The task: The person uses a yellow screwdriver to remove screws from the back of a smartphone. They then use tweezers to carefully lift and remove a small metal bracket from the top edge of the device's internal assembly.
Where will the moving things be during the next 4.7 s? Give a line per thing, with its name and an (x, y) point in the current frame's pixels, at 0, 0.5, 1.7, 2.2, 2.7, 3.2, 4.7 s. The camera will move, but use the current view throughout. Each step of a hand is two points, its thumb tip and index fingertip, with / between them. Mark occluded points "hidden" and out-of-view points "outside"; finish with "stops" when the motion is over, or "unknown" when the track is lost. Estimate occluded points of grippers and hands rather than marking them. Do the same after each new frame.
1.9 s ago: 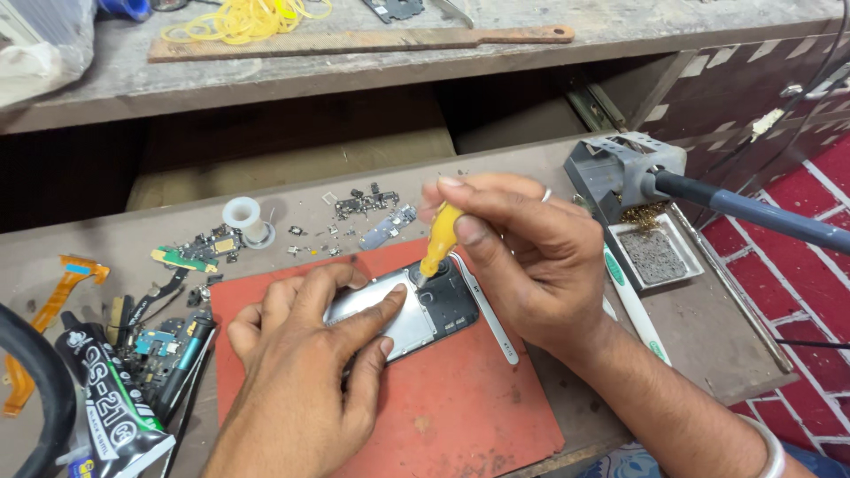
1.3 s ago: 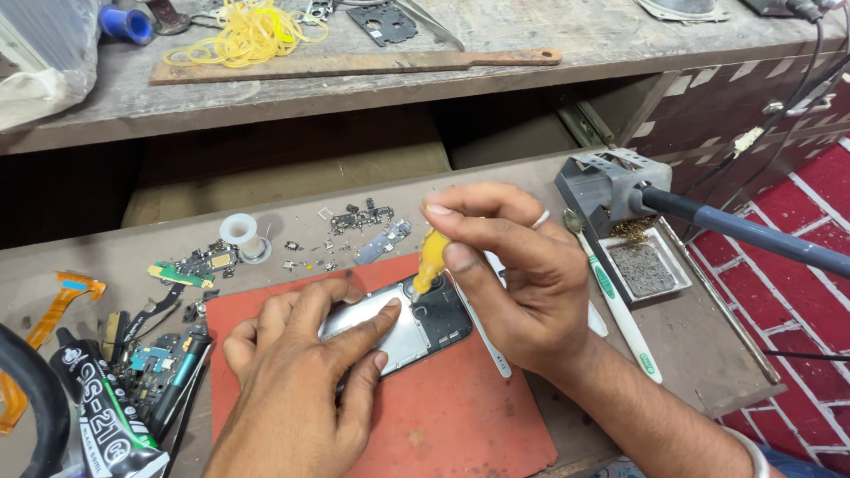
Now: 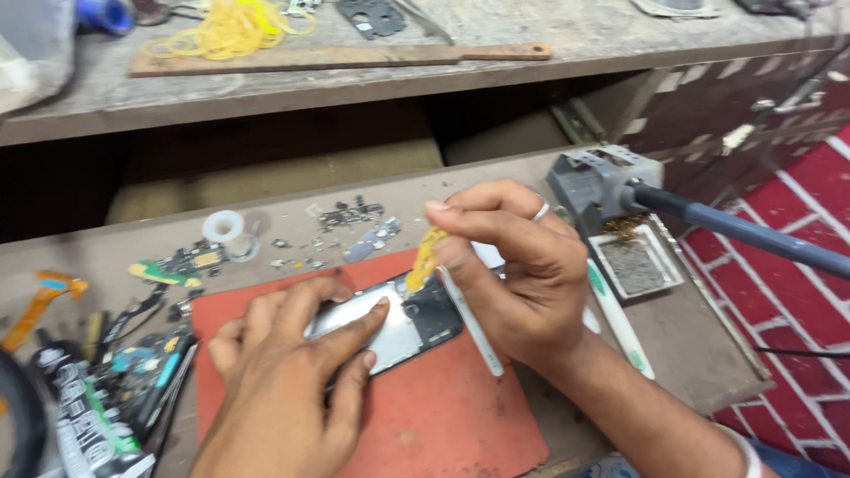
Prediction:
yellow screwdriver: (425, 259) (430, 253) (414, 262) (412, 249) (454, 216) (461, 242) (457, 228)
left hand: (362, 368)/(385, 319) (366, 366)/(388, 320) (365, 365)/(381, 323) (377, 369)/(367, 316) (372, 359)/(344, 284) (406, 320)/(393, 261) (380, 315)/(364, 313)
right hand: (441, 245)/(432, 212) (460, 246)/(447, 215) (420, 268)/(420, 223) (412, 277)/(412, 197) (455, 223)/(481, 167) (458, 240)/(489, 194) (445, 247)/(477, 164)

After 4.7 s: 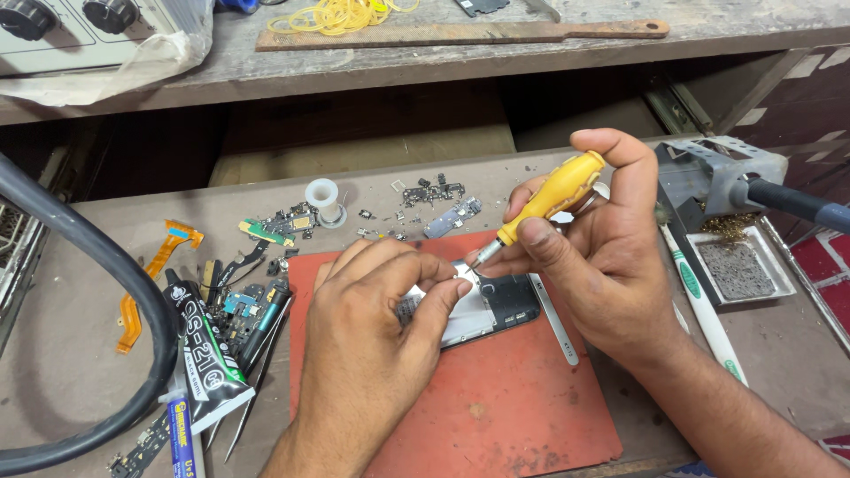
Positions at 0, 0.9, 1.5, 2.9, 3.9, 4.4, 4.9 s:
yellow screwdriver: (545, 204) (540, 210) (546, 209) (525, 211) (541, 247) (539, 267) (520, 279)
left hand: (457, 286)/(441, 283) (457, 287)/(447, 284) (466, 286)/(453, 285) (377, 319)/(369, 290) (403, 359)/(379, 294) stops
right hand: (530, 223)/(573, 139) (524, 232)/(571, 148) (527, 230)/(574, 153) (510, 233)/(548, 145) (532, 274)/(549, 182) (529, 300)/(542, 217) (538, 292)/(521, 228)

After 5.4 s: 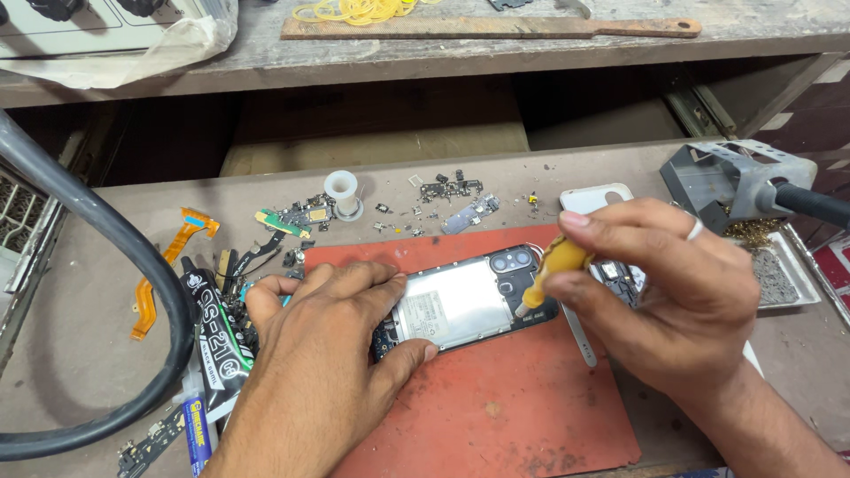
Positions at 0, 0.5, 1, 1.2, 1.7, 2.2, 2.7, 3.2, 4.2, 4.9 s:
right hand: (553, 274)/(568, 219) (574, 268)/(571, 230) (580, 269)/(585, 222) (598, 266)/(583, 234) (575, 272)/(576, 230) (597, 257)/(582, 226) (583, 275)/(581, 222) (591, 257)/(583, 226) (584, 262)/(587, 224) (600, 257)/(589, 226)

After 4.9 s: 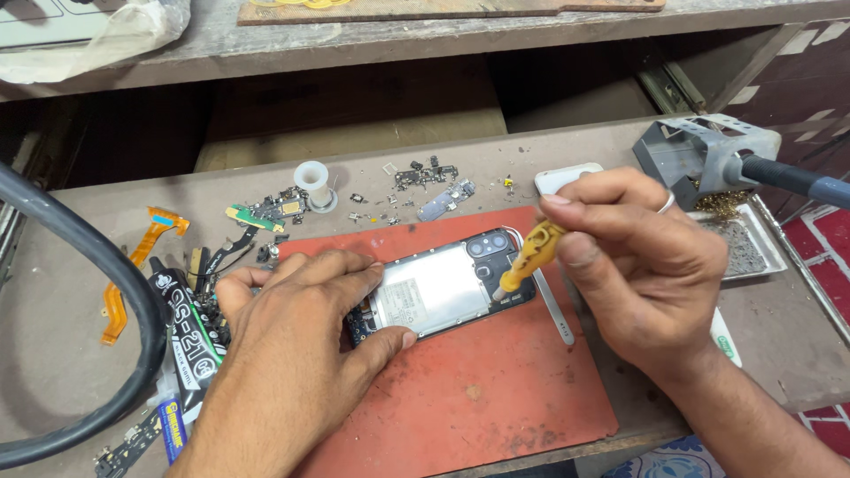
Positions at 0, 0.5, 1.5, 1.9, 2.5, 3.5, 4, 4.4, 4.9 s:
yellow screwdriver: (530, 255) (530, 253) (528, 255) (530, 255) (530, 251) (529, 264) (521, 260) (705, 178) (631, 248)
right hand: (567, 235)/(555, 204) (560, 237)/(555, 204) (568, 242)/(556, 215) (559, 238)/(555, 205) (566, 234)/(557, 203) (553, 252)/(554, 224) (529, 288)/(533, 225) (686, 165)/(686, 96) (586, 275)/(592, 232)

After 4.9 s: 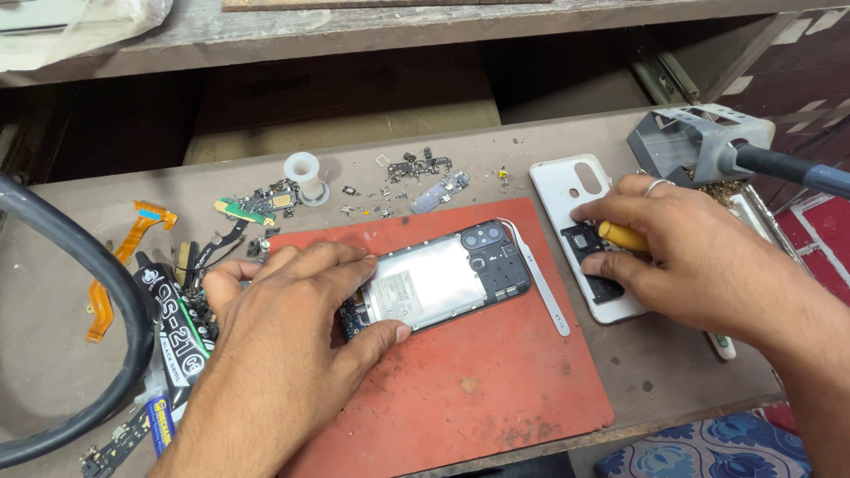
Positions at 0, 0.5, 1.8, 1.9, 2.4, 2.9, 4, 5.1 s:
yellow screwdriver: (627, 238) (670, 217) (558, 272) (541, 274) (506, 269) (502, 305) (596, 202) (535, 198)
opened smartphone: (433, 283) (433, 283) (433, 283) (433, 283) (431, 289) (449, 284) (480, 310) (480, 308)
small black speaker cover bracket: (591, 262) (610, 251) (435, 261) (428, 265) (366, 245) (370, 246) (488, 201) (463, 207)
left hand: (399, 338)/(373, 276) (394, 341)/(368, 276) (405, 270)/(414, 245) (397, 274)/(406, 252) (329, 256)/(333, 230) (340, 261)/(342, 235) (446, 207)/(452, 191) (474, 311)/(419, 243)
right hand: (582, 265)/(588, 222) (612, 233)/(595, 205) (491, 305)/(465, 254) (481, 299)/(457, 253) (483, 328)/(418, 212) (459, 343)/(505, 234) (523, 224)/(516, 179) (491, 220)/(481, 186)

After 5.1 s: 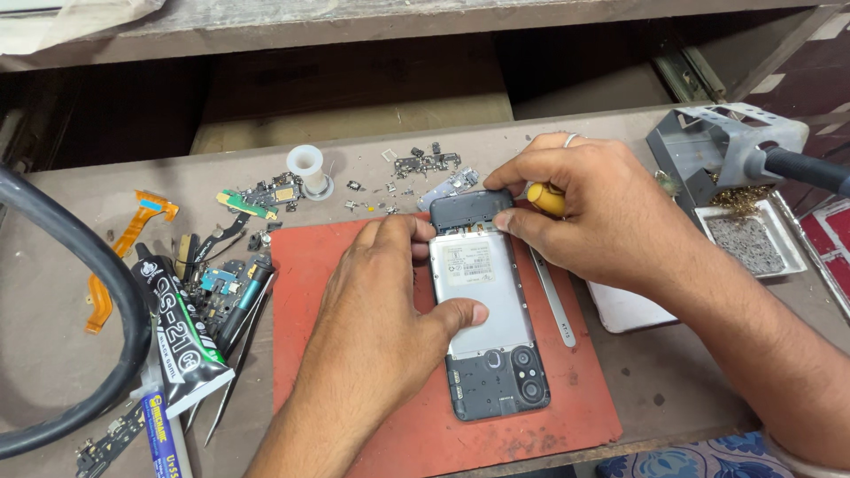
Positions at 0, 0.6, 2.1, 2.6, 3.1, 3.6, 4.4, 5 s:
yellow screwdriver: (547, 199) (541, 191) (536, 202) (540, 189) (653, 169) (636, 184) (585, 170) (547, 218)
small black speaker cover bracket: (471, 208) (465, 220) (466, 225) (467, 215) (562, 180) (574, 215) (565, 211) (565, 211)
left hand: (480, 316)/(425, 243) (480, 316)/(425, 242) (482, 323)/(406, 219) (483, 320)/(421, 226) (475, 298)/(421, 226) (449, 277)/(425, 220) (447, 277)/(421, 214) (471, 264)/(456, 210)
right hand: (501, 221)/(491, 186) (494, 213)/(491, 208) (486, 227)/(480, 211) (493, 209)/(492, 207) (592, 188)/(595, 180) (587, 194)/(591, 165) (560, 181)/(563, 117) (551, 223)/(575, 213)

